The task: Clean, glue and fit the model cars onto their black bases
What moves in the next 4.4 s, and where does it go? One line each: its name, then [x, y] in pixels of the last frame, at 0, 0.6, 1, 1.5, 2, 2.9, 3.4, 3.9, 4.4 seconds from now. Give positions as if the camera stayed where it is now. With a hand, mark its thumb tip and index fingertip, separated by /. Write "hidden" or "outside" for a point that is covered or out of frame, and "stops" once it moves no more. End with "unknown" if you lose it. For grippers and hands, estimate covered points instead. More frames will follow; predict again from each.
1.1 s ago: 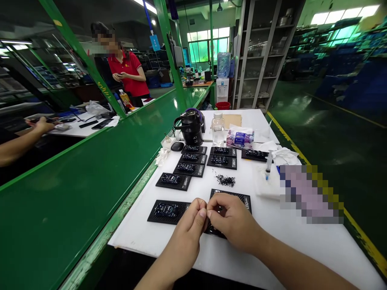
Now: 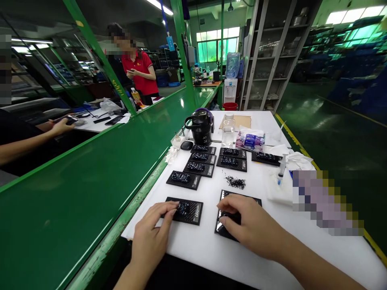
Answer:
glue syringe with blue tip: [282, 168] [282, 168] [282, 168] [282, 168] [240, 176] [194, 198] [195, 198] [195, 197] [178, 205]
left hand: [175, 210]/[178, 208] [176, 213]/[179, 214] [169, 210]/[173, 211] [169, 224]/[171, 224] [178, 238]/[181, 238] [180, 238]/[183, 238] [182, 240]/[183, 239] [181, 240]/[184, 240] [180, 233]/[184, 233]
right hand: [223, 220]/[217, 213] [191, 229]/[186, 207] [191, 230]/[184, 210] [287, 167]/[305, 156] [245, 169]/[235, 180] [190, 179]/[189, 207] [191, 178]/[190, 207] [192, 178]/[189, 207] [171, 191]/[175, 214]

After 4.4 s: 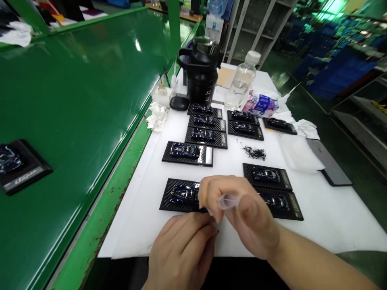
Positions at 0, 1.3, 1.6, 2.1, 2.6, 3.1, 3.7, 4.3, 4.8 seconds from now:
glue syringe with blue tip: [229, 202] [329, 138] stops
dark model car on black base: [276, 205] [267, 210] [255, 217] [250, 215] [245, 215] [248, 216] [247, 214] stops
right hand: [254, 190]/[232, 221] [296, 237]/[300, 209] [286, 243]/[277, 216] [277, 246]/[268, 221] [275, 246]/[263, 221] [277, 249]/[263, 223] [278, 244]/[260, 222] stops

